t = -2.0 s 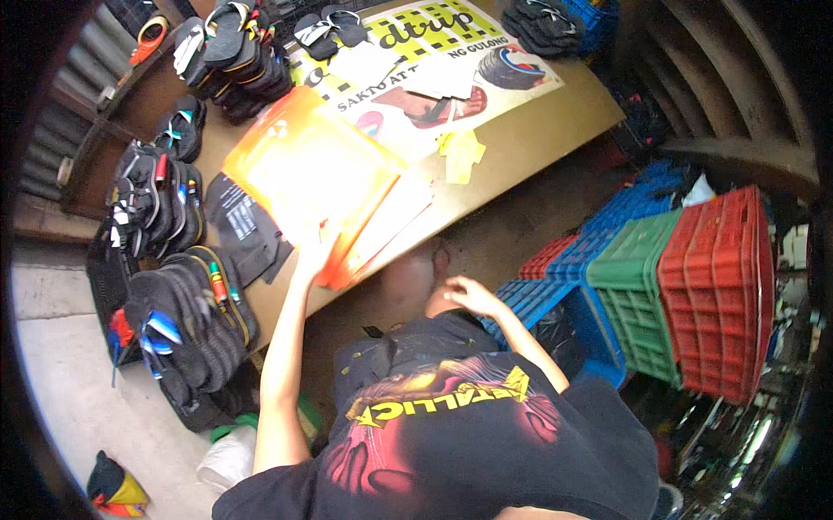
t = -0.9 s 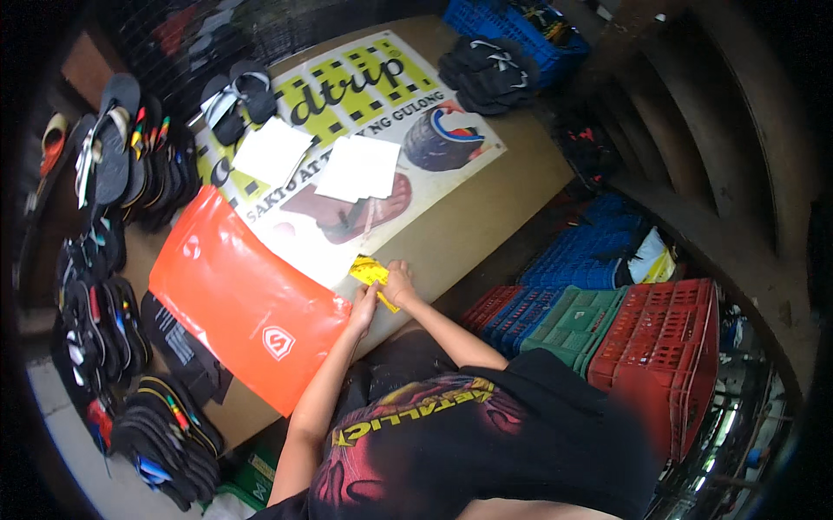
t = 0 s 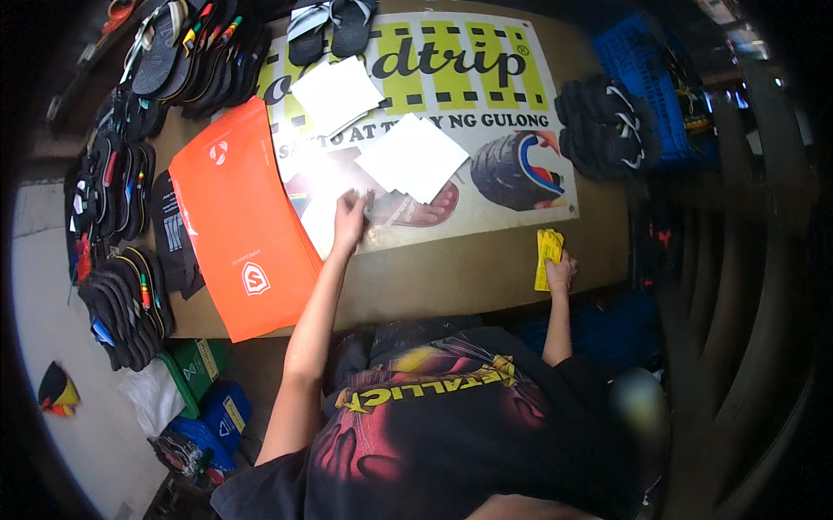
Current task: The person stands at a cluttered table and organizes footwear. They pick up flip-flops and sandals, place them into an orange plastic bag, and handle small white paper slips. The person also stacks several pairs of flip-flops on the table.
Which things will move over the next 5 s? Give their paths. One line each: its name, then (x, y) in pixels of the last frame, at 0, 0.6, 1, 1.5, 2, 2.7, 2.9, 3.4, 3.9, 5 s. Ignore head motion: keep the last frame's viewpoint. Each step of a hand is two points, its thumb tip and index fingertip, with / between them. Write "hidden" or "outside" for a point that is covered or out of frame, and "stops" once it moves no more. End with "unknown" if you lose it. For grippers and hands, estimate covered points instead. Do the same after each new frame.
small stack of white paper slips: (413, 157) (430, 151) (515, 187) (518, 202) stops
large stack of white paper slips: (337, 94) (337, 94) (337, 94) (337, 94) (339, 96) (356, 167) (340, 195) (295, 247) (266, 235) (309, 115)
black flip-flops with grey straps: (609, 123) (609, 123) (609, 123) (610, 124) (575, 129) (459, 101) (459, 101) (459, 101) (459, 101) (437, 91)
left hand: (363, 197)/(352, 193) (403, 180)/(404, 168) (343, 161)/(343, 149) (312, 152)/(309, 149) (334, 90)/(291, 98) (334, 164)/(341, 162) (341, 236)/(372, 237) (327, 285)/(332, 279) (299, 269)/(309, 267) (344, 146)/(337, 139)
right hand: (546, 257)/(557, 247) (440, 177)/(454, 171) (527, 206)/(532, 200) (635, 120)/(647, 146) (590, 114)/(602, 112) (397, 167)/(401, 168) (406, 179)/(399, 182) (380, 250)/(374, 241) (460, 191)/(475, 178) (442, 89)/(451, 92)

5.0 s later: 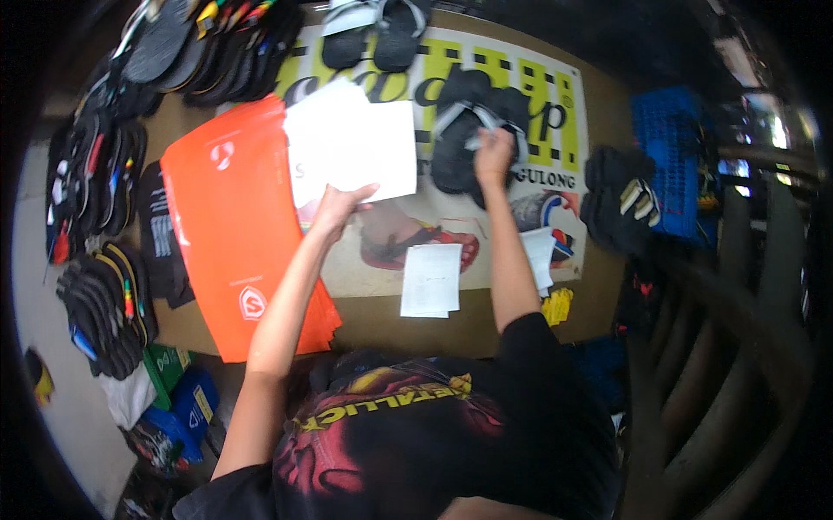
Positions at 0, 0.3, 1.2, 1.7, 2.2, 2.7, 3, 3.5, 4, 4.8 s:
large stack of white paper slips: (345, 146) (339, 135) (285, 197) (271, 197) (246, 218) (246, 224) (238, 223) (228, 217) (227, 219) (236, 219)
single white paper slip: hidden (382, 142) (444, 125) (440, 112) (439, 92) (344, 9) stops
black flip-flops with grey straps: (478, 133) (468, 126) (468, 126) (467, 125) (463, 106) (372, 21) stops
black flip-flops with beige straps: (625, 198) (625, 198) (625, 198) (625, 198) (625, 198) (625, 198) (625, 198) (634, 196) (489, 142) (487, 141)
left hand: (376, 186)/(366, 171) (375, 180)/(371, 175) (297, 220)/(307, 220) (285, 223)/(294, 221) (256, 238)/(271, 242) (255, 242)/(268, 246) (250, 242)/(264, 249) (243, 235)/(256, 240) (246, 234)/(258, 235) (253, 233)/(267, 244)
right hand: (483, 131)/(490, 135) (426, 156)/(423, 161) (461, 134)/(469, 125) (444, 122)/(458, 112) (477, 93)/(487, 93) (387, 12)/(392, 13) (609, 150)/(617, 148) (645, 188)/(652, 190) (489, 130)/(502, 139) (523, 147)/(527, 148)

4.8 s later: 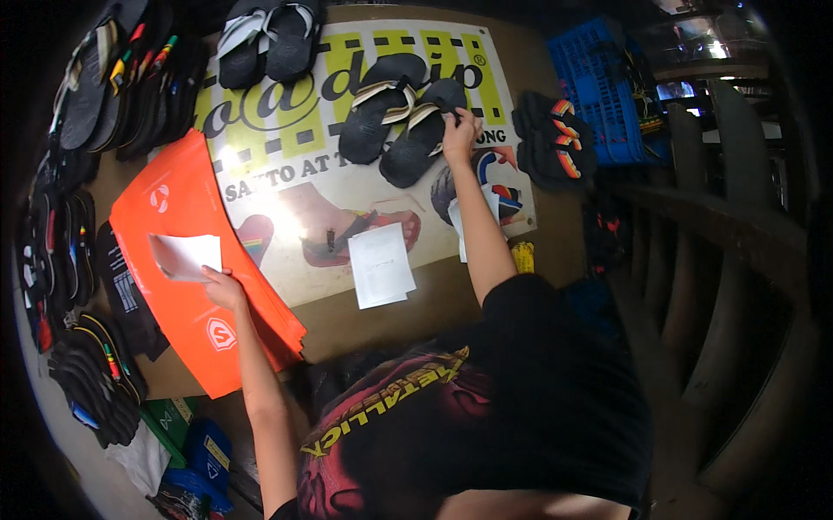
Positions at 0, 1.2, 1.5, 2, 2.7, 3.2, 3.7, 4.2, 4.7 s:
large stack of white paper slips: (186, 256) (231, 283) (234, 297) (199, 287) (153, 305) (153, 307) (157, 306) (159, 301) (188, 280)
black flip-flops with beige straps: (405, 117) (64, 117) (86, 116) (74, 133) stops
black flip-flops with red-orange striped straps: (556, 138) (556, 138) (556, 138) (556, 138) (555, 139) (426, 106) (390, 113) (398, 111) (326, 176)
left hand: (204, 266)/(221, 273) (229, 315)/(246, 321) (227, 324)/(245, 327) (203, 314)/(213, 313) (166, 313)/(173, 310) (165, 312)/(172, 308) (172, 314)/(179, 309) (177, 310)/(183, 305) (204, 299)/(214, 293)
right hand: (443, 114)/(447, 115) (63, 100)/(71, 94) (81, 117)/(91, 99) (236, 181)/(236, 164) (565, 143)/(570, 133) (443, 98)/(454, 92) (420, 110)/(430, 99) (435, 104)/(442, 106) (327, 144)/(335, 128)

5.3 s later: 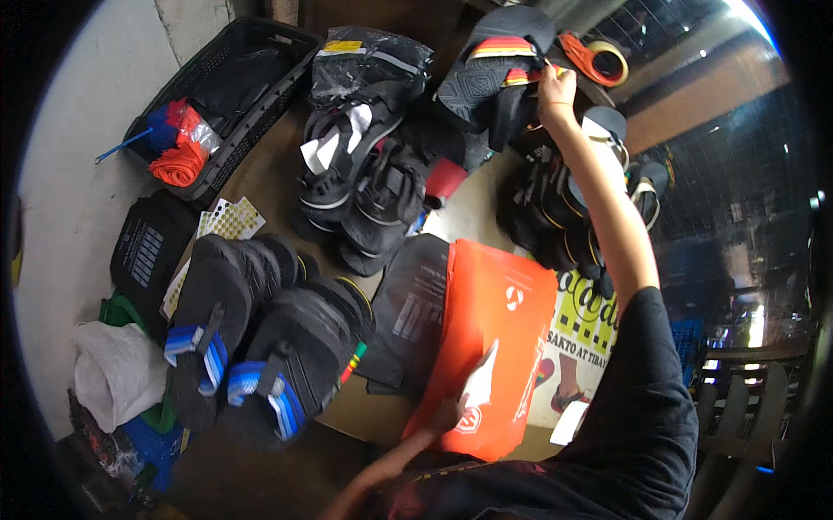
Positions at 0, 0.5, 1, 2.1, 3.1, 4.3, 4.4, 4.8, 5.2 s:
large stack of white paper slips: (479, 380) (485, 397) (483, 402) (439, 351) (490, 378) (503, 378) (524, 377) (595, 396) (587, 413)
black flip-flops with red-orange striped straps: (501, 71) (509, 73) (475, 106) hidden hidden hidden hidden (478, 137) (478, 137)
all-black flip-flops: (643, 387) (643, 387) (643, 387) (643, 387) (613, 353) (603, 352) (613, 354) stops
left hand: (468, 402)/(459, 401) (466, 410)/(458, 419) (465, 410)/(457, 423) (431, 374)/(428, 377) (493, 396)/(485, 396) (504, 398)/(495, 399) (522, 401)/(514, 399) (583, 420)/(577, 417) (575, 431)/(571, 429)
right hand: (543, 66)/(549, 75) (541, 76)/(553, 82) (482, 97)/(501, 101) (616, 400)/(619, 397) (620, 351)/(617, 347) (621, 361)/(618, 358) (620, 367)/(625, 362) (601, 413)/(592, 405) (589, 421)/(584, 415)

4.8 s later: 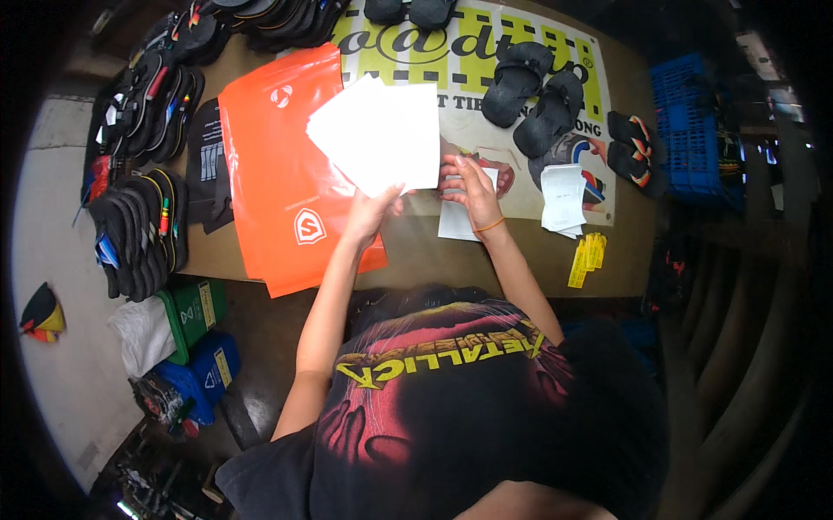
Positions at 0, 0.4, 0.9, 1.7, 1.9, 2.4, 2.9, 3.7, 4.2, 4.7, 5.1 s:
large stack of white paper slips: (374, 134) (373, 164) (310, 187) (292, 215) (292, 215) (292, 215) (292, 215) (292, 215) (292, 215) (292, 204) (298, 208)
single white paper slip: hidden (426, 168) (394, 172) (265, 188) (318, 183) (387, 155) (286, 147) (273, 130) (278, 121) outside outside
black flip-flops with blue straps: (115, 244) (115, 244) (115, 244) (108, 248) (97, 236) (303, 116) (299, 115) (304, 118) (301, 116) outside outside
left hand: (403, 181)/(402, 181) (385, 200)/(395, 202) (313, 212)/(326, 215) (104, 235)/(100, 228) (92, 233)/(86, 222) (303, 115)/(287, 111) (299, 148)/(302, 135) (340, 143)/(311, 119) (333, 156)/(314, 126) (278, 201)/(274, 191) (287, 195)/(286, 195)
right hand: (456, 164)/(446, 160) (439, 183)/(433, 177) (425, 182)/(416, 178) (330, 187)/(334, 180) (378, 193)/(382, 183) (421, 192)/(430, 182) (341, 173)/(344, 163) (353, 96)/(353, 94) (326, 115)/(337, 107) outside (414, 0)/outside

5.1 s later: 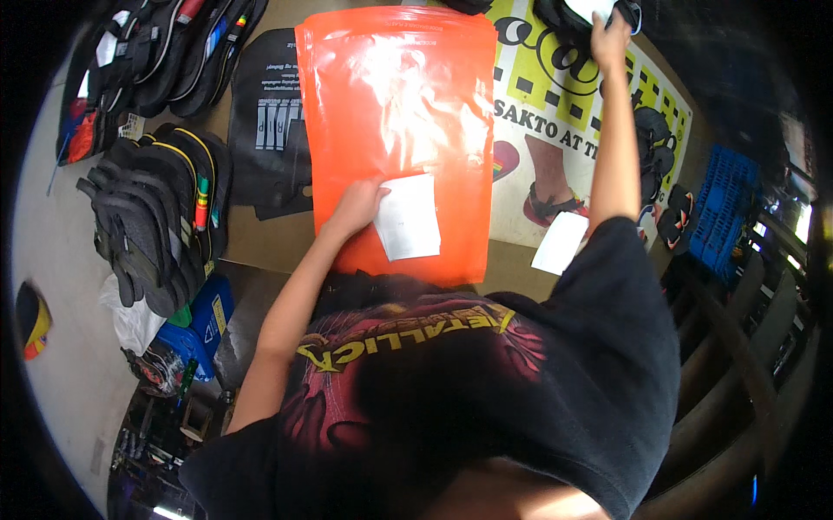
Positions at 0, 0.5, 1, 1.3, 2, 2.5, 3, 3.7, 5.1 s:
large stack of white paper slips: (407, 216) (444, 237) (511, 186) (432, 168) (424, 168) (434, 173) (444, 170) (467, 206) (428, 273)
single white paper slip: hidden hidden (621, 214) (631, 151) (647, 152) (670, 118) outside outside outside
all-black flip-flops: (653, 149) (653, 149) (653, 149) (653, 149) (641, 159) (661, 126) outside (621, 31) (621, 31)
black flip-flops with blue straps: (586, 16) (602, 21) (619, 26) (619, 26) (619, 26) (619, 26) hidden hidden hidden
left hand: (385, 190)/(381, 187) (420, 182)/(424, 170) (481, 166)/(479, 158) (401, 155)/(400, 151) (394, 160)/(394, 159) (401, 160)/(407, 162) (414, 162)/(422, 167) (442, 202)/(454, 190) (423, 285)/(436, 274)
right hand: (593, 20)/(607, 13) (474, 231)/(484, 224) (607, 196)/(602, 195) (619, 144)/(615, 149) (628, 156)/(624, 158) (678, 120)/(682, 124) outside (491, 208)/(483, 198) (487, 233)/(474, 238)

